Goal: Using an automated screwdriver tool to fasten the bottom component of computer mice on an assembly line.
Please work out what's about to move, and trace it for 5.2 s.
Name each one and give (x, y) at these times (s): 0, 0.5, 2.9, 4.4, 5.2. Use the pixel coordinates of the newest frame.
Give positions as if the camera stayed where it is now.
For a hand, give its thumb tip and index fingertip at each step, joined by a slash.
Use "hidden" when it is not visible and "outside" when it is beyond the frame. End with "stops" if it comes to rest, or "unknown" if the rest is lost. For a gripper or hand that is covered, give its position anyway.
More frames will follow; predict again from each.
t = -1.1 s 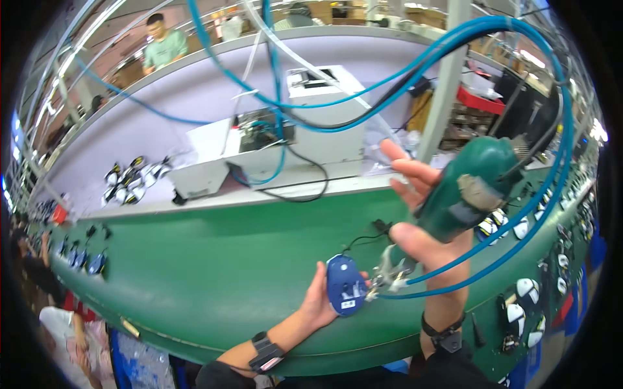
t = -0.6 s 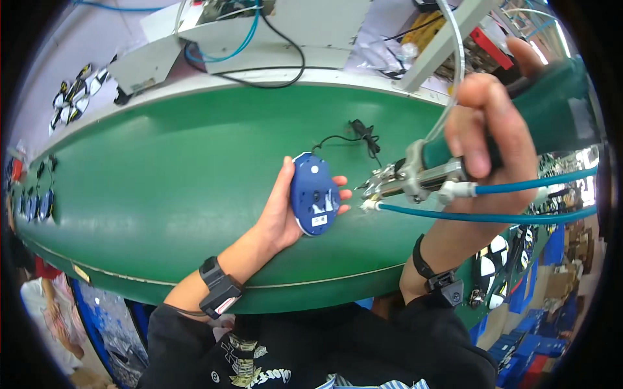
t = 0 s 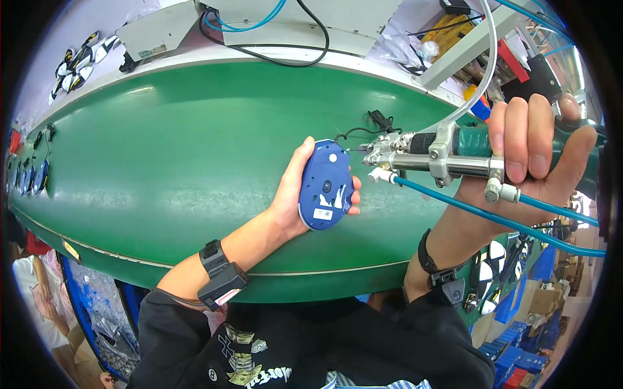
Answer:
blue and white wired computer mouse: (325, 185) (327, 188) (326, 173) (314, 168) (303, 160)
green automatic screwdriver: (479, 146) (477, 147) hidden (471, 188) (483, 204)
left hand: (305, 137)/(347, 167) (310, 137)/(349, 169) (301, 128)/(336, 151) (285, 119)/(332, 143) (274, 116)/(320, 135)

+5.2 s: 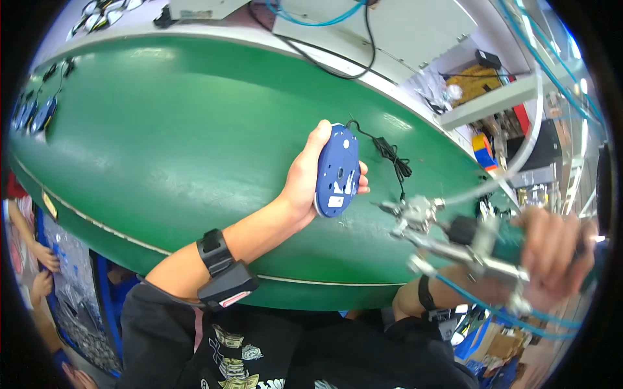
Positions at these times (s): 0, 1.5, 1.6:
blue and white wired computer mouse: (337, 170) (341, 155) (349, 151)
green automatic screwdriver: (501, 243) (506, 251) (513, 255)
left hand: (320, 119)/(358, 150) (347, 144)/(344, 128) (357, 159)/(335, 119)

